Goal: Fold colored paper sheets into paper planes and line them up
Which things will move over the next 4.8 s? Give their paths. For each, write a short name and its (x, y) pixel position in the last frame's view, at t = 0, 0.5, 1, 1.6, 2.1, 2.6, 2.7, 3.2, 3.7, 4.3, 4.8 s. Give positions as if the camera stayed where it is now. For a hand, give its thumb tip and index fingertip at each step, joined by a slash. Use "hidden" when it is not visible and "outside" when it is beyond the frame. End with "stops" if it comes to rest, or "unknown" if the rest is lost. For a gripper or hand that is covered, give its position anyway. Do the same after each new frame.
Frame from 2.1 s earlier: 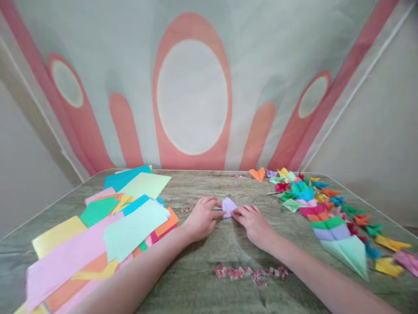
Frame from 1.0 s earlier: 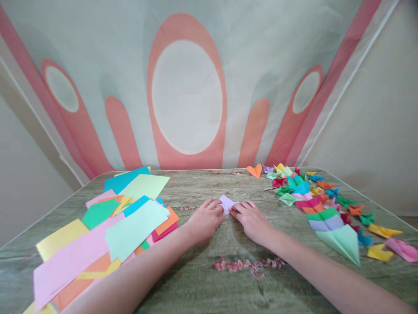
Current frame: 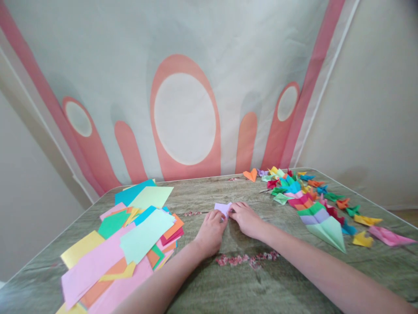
lavender folded paper plane: (223, 209) (224, 210) (223, 211) (228, 218) (225, 216) (225, 214) (225, 214) (231, 218) stops
left hand: (222, 231)/(229, 222) (219, 223)/(225, 217) (222, 226)/(226, 221) (227, 230)/(232, 221) (223, 228)/(226, 228) (230, 223)/(229, 226) (230, 223)/(231, 224) (230, 217)/(229, 220) stops
right hand: (233, 218)/(229, 218) (235, 223)/(227, 217) (228, 221)/(231, 224) (236, 223)/(236, 225) (235, 223)/(235, 224) (235, 221)/(235, 224) (235, 220)/(234, 222) (234, 218)/(236, 220) stops

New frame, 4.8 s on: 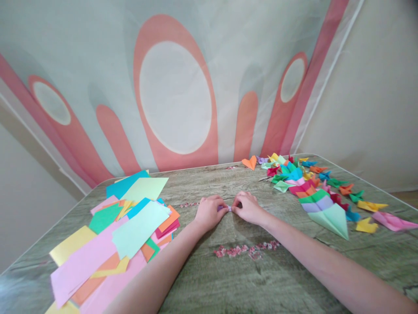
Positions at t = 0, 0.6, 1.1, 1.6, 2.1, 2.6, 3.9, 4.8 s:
lavender folded paper plane: (229, 208) (229, 208) (229, 208) (230, 208) (229, 209) (226, 206) (226, 209) (220, 205)
left hand: (229, 210)/(227, 210) (228, 209)/(226, 210) (229, 209)/(227, 210) (228, 220)/(230, 209) (228, 213)/(230, 209) (230, 210)/(227, 207) (226, 208)/(227, 207) (212, 204)/(216, 196)

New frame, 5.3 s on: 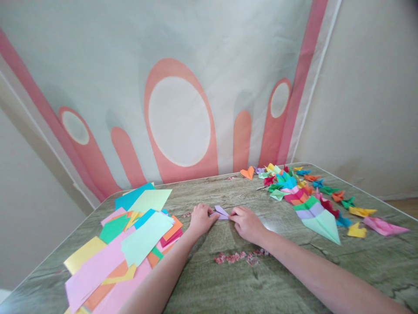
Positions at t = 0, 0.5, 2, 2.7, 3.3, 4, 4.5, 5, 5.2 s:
left hand: (217, 215)/(213, 215) (220, 212)/(218, 214) (229, 219)/(233, 217) (231, 224)/(236, 217) (224, 211)/(224, 212) (224, 212)/(222, 214) (227, 214)/(225, 213) (226, 213)/(228, 214) (226, 213)/(229, 217)
right hand: (236, 221)/(229, 222) (232, 214)/(231, 212) (231, 217)/(230, 221) (233, 222)/(231, 226) (228, 218)/(230, 224) (229, 220)/(232, 227) (229, 219)/(230, 224) (229, 221)/(231, 225) (229, 220)/(233, 227)

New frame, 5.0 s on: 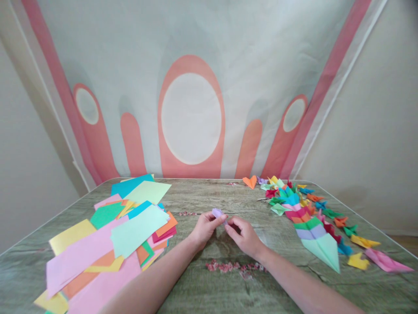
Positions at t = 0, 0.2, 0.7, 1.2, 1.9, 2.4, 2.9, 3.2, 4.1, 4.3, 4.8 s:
lavender folded paper plane: (219, 215) (219, 216) (220, 217) (223, 213) (221, 208) (217, 208) (219, 208) (219, 209) (220, 209) (222, 208) (232, 213)
left hand: (226, 218)/(227, 220) (226, 218)/(228, 223) (220, 211)/(224, 216) (226, 216)/(223, 223) (226, 217)/(227, 214) (221, 213)/(224, 211) (223, 215)/(223, 216) (225, 217)/(225, 214) (227, 221)/(225, 216) (227, 220)/(226, 219) (230, 225)/(229, 227)
right hand: (227, 227)/(228, 232) (227, 226)/(230, 234) (225, 225)/(230, 235) (231, 218)/(228, 231) (231, 222)/(232, 230) (231, 220)/(227, 226) (231, 222)/(229, 228) (231, 223)/(230, 229) (231, 222)/(231, 229) (230, 224)/(230, 230) (232, 223)/(231, 210)

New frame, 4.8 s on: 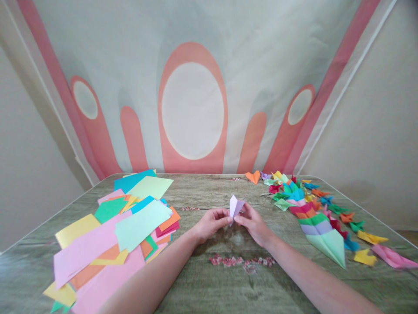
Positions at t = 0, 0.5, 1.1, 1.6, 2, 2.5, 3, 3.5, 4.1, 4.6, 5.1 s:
left hand: (233, 220)/(233, 222) (237, 223)/(239, 220) (236, 221)/(238, 217) (236, 221)/(239, 220) (236, 222)/(238, 222) (236, 221)/(236, 220) (236, 219)/(234, 211) (243, 225)/(237, 212) (239, 220)/(234, 225) (242, 227)/(237, 220) (232, 215)/(230, 221)
right hand: (235, 218)/(234, 205) (241, 208)/(243, 208) (254, 200)/(245, 205) (243, 209)/(239, 210) (239, 214)/(237, 214) (238, 213)/(237, 216) (239, 212)/(237, 214) (240, 211)/(239, 214) (236, 213)/(234, 215) (238, 211)/(235, 213) (235, 214)/(234, 212)

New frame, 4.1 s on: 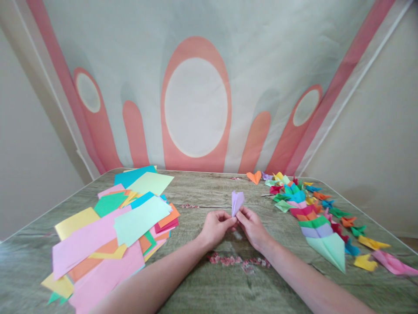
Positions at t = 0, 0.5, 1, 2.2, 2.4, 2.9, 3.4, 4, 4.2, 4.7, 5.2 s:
lavender folded paper plane: (237, 202) (239, 201) (234, 203) (241, 209) (241, 209) (240, 210) (241, 211) (240, 212) stops
left hand: (239, 220)/(234, 224) (242, 227)/(237, 220) (232, 214)/(229, 220) (232, 221)/(230, 226) (232, 221)/(230, 226) (233, 217)/(231, 222) (231, 218)/(229, 221) (229, 218)/(229, 221) (228, 216)/(227, 219) stops
right hand: (236, 212)/(235, 215) (238, 211)/(235, 212) (235, 213)/(235, 211) (235, 215)/(234, 214) (235, 215)/(233, 214) (235, 216)/(234, 212) (237, 215)/(237, 214) (249, 202)/(247, 203) (255, 197)/(251, 198) (238, 212)/(236, 214) (237, 213)/(235, 217)

